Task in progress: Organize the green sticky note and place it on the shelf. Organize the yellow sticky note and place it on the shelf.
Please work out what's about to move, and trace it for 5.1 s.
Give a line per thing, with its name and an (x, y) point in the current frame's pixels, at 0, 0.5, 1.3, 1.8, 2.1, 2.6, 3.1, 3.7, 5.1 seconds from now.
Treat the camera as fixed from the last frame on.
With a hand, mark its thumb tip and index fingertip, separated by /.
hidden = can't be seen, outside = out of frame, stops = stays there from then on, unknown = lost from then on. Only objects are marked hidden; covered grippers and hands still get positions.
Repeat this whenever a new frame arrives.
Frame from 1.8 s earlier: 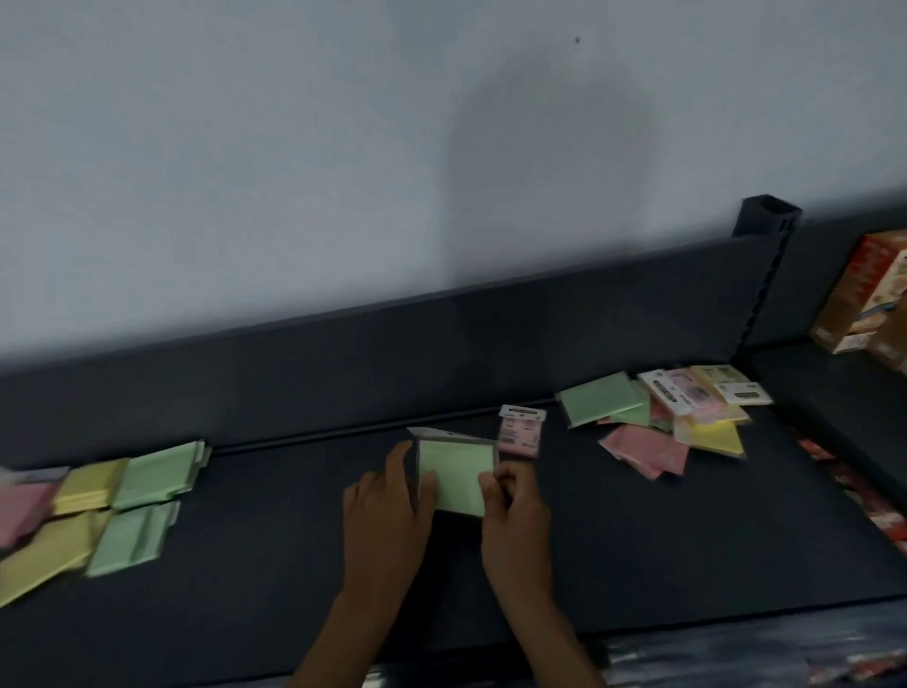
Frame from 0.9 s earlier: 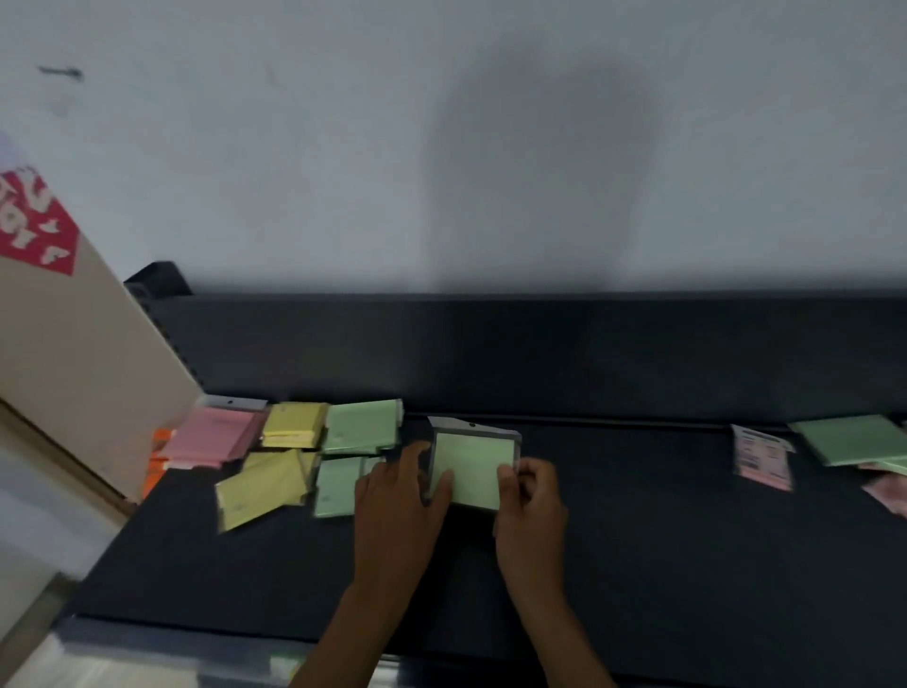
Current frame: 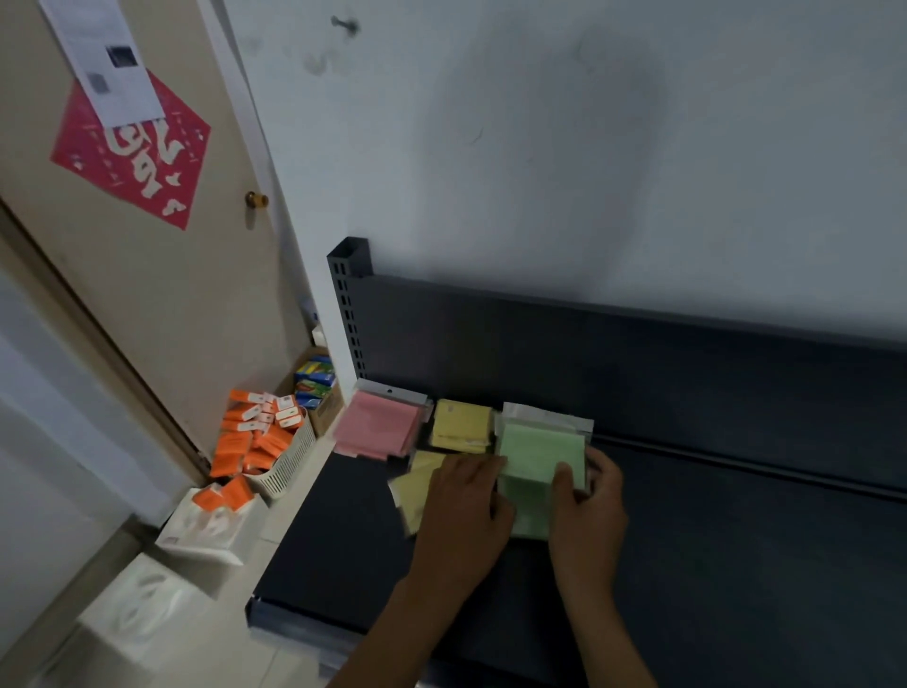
left hand: (497, 497)/(500, 462) (509, 492)/(500, 450) (532, 517)/(540, 491) (532, 527)/(542, 504) (526, 525)/(536, 501) (602, 561)/(612, 535) (735, 598)/(747, 569) outside outside
right hand: (566, 463)/(583, 446) (537, 474)/(559, 444) (590, 511)/(602, 480) (602, 536)/(615, 507) (598, 533)/(611, 504) (661, 571)/(674, 537) (799, 615)/(812, 582) outside outside

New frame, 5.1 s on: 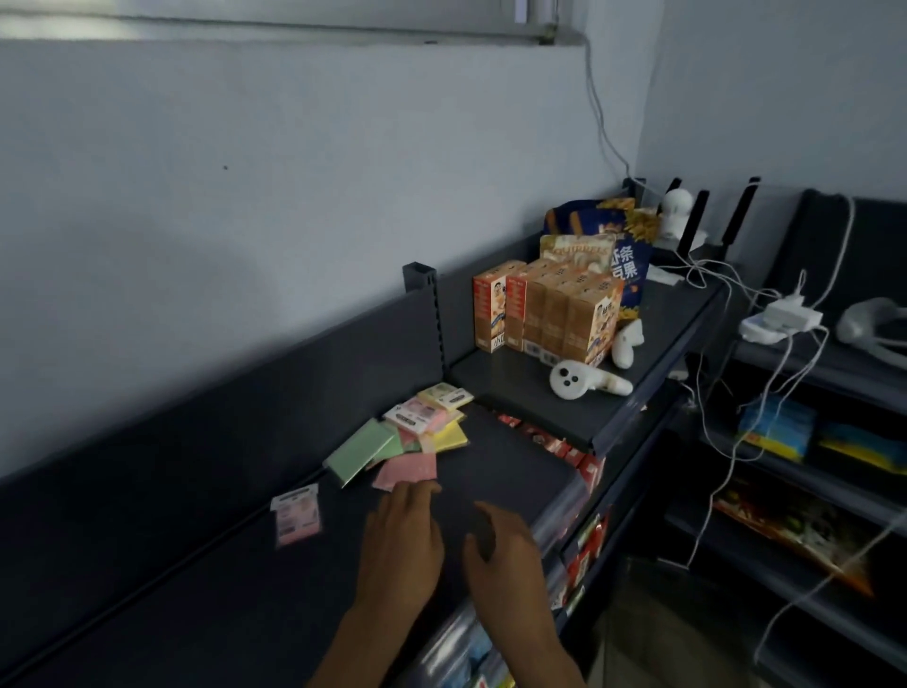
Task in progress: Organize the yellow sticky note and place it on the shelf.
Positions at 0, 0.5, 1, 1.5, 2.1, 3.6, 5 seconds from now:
yellow sticky note pack: (445, 437) (445, 437) (445, 437) (442, 425) (466, 413) outside hidden
left hand: (425, 513)/(437, 481) (430, 472)/(437, 450) (434, 457)/(443, 444) (437, 451)/(442, 442) (443, 413)/(436, 399) outside unknown
right hand: (467, 535)/(475, 499) (457, 478)/(459, 449) (447, 459)/(438, 435) (463, 436)/(452, 429) (505, 395)/(500, 400) outside outside

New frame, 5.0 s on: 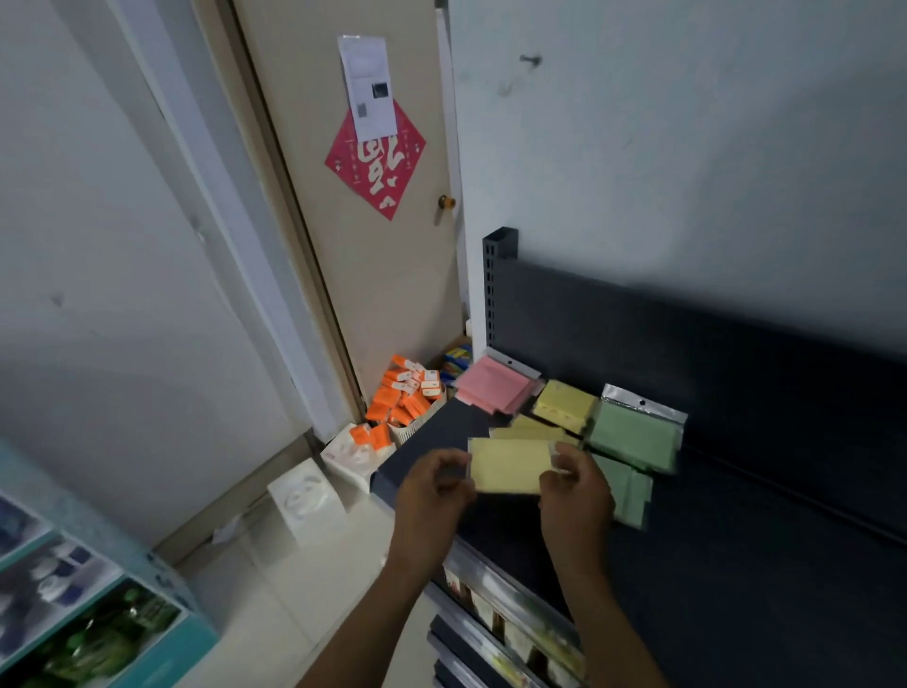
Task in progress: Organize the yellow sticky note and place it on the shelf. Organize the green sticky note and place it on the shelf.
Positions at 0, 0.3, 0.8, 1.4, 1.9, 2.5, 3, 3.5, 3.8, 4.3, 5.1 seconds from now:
yellow sticky note pack: (510, 465) (517, 454) (525, 448) stops
left hand: (467, 490)/(469, 464) (475, 468)/(479, 448) (486, 458)/(498, 444) (501, 452)/(512, 444) (632, 567)/(659, 521) outside outside outside outside outside outside
right hand: (548, 476)/(550, 444) (546, 459)/(547, 430) (560, 437)/(557, 417) (590, 481)/(584, 463) (712, 683)/(717, 664) outside outside unknown

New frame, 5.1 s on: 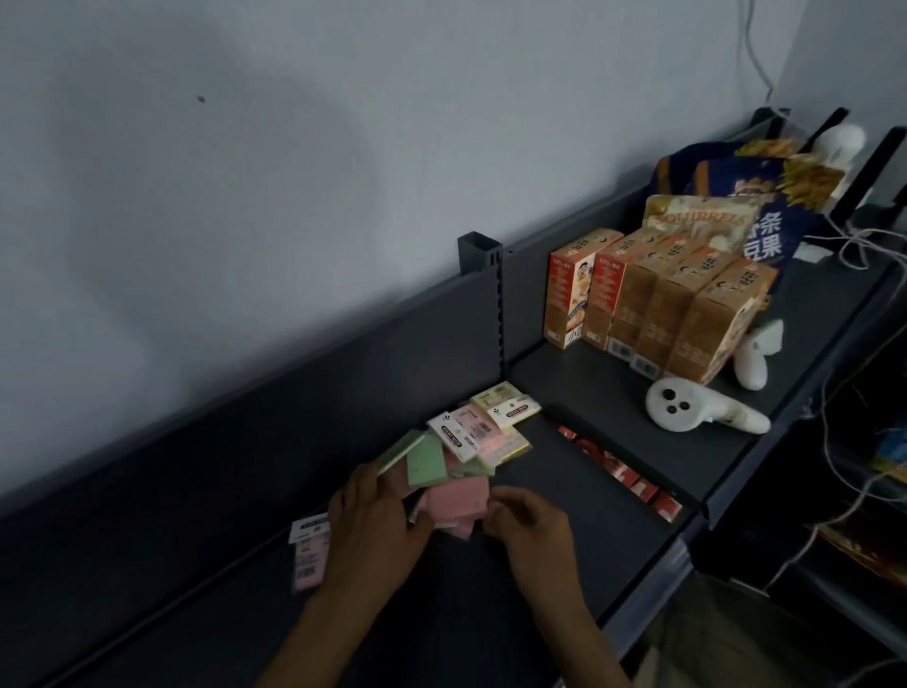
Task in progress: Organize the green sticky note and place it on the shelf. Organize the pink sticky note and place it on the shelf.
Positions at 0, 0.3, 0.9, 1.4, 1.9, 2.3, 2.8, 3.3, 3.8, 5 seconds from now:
green sticky note pack: (397, 455) (420, 436) (462, 463) (406, 488) (332, 570) outside outside hidden hidden outside
left hand: (425, 506)/(397, 457) (410, 461)/(417, 447) (439, 480)/(454, 459) (351, 538)/(378, 494) (266, 642)/(271, 600) outside outside unknown
right hand: (495, 517)/(482, 500) (497, 490)/(489, 474) (500, 460)/(493, 449) (448, 468)/(424, 458) (374, 541)/(353, 532) (284, 655)/(247, 656) outside unknown

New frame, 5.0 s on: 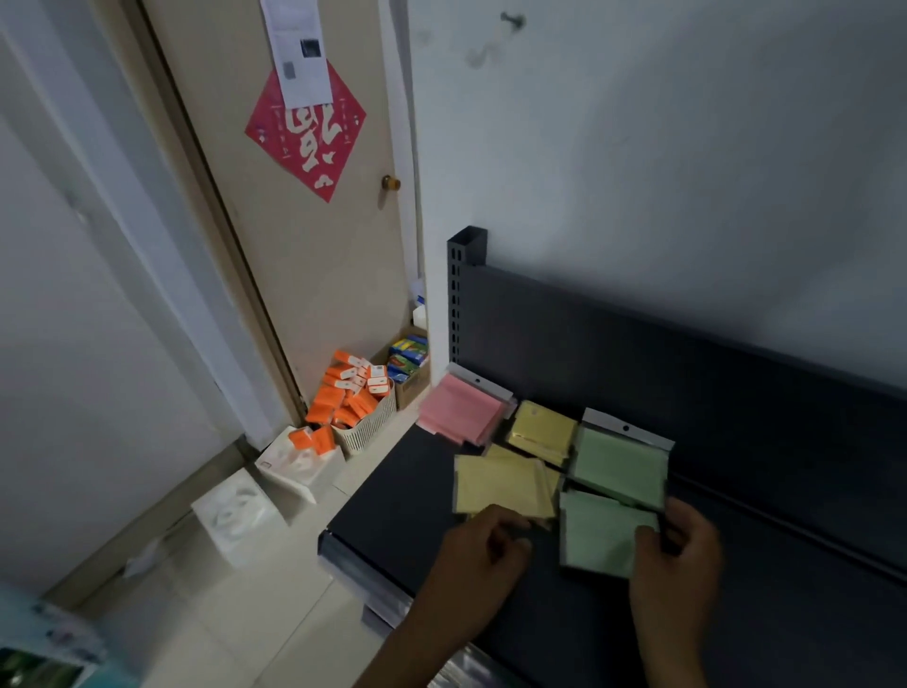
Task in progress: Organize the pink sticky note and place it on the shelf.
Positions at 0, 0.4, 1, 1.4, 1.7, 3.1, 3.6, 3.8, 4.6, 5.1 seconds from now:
left hand: (527, 539)/(532, 532) (552, 534)/(560, 547) (757, 667)/(769, 686) outside outside outside outside outside outside outside
right hand: (645, 528)/(665, 503) (684, 559)/(710, 532) outside outside outside outside outside outside outside outside

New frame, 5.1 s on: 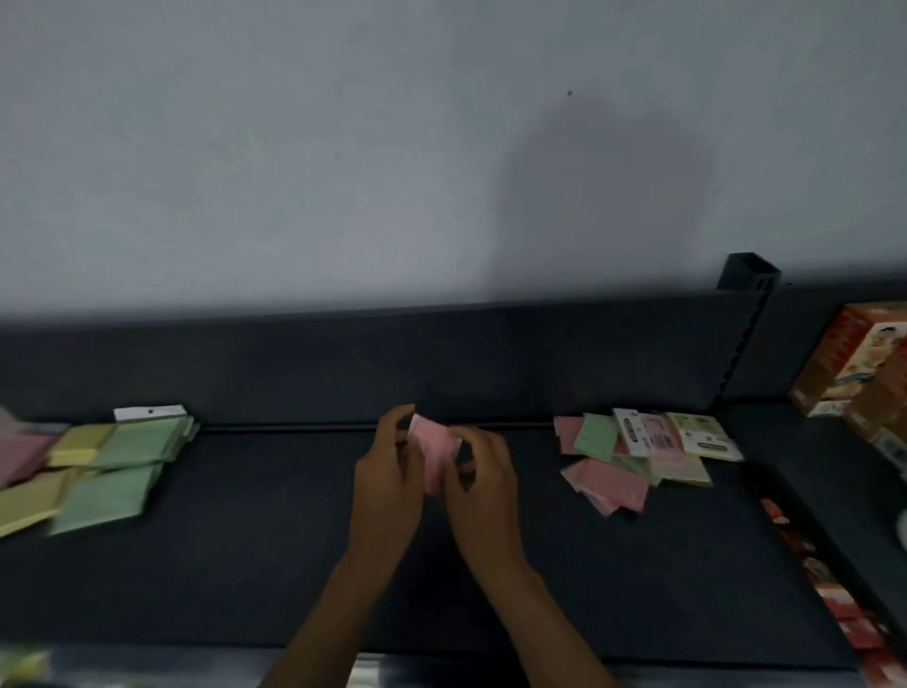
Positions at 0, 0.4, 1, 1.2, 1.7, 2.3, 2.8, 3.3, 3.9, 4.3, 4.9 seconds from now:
small pink sticky note pack: (431, 450) (299, 488) (20, 562) outside outside outside outside outside hidden hidden outside
left hand: (406, 442)/(411, 409) (283, 481)/(268, 440) (6, 564)/outside outside outside outside outside outside outside outside (66, 508)/(71, 494)
right hand: (451, 461)/(448, 432) (317, 482)/(314, 458) (48, 548)/(55, 503) outside outside outside outside outside outside outside (67, 516)/(82, 494)

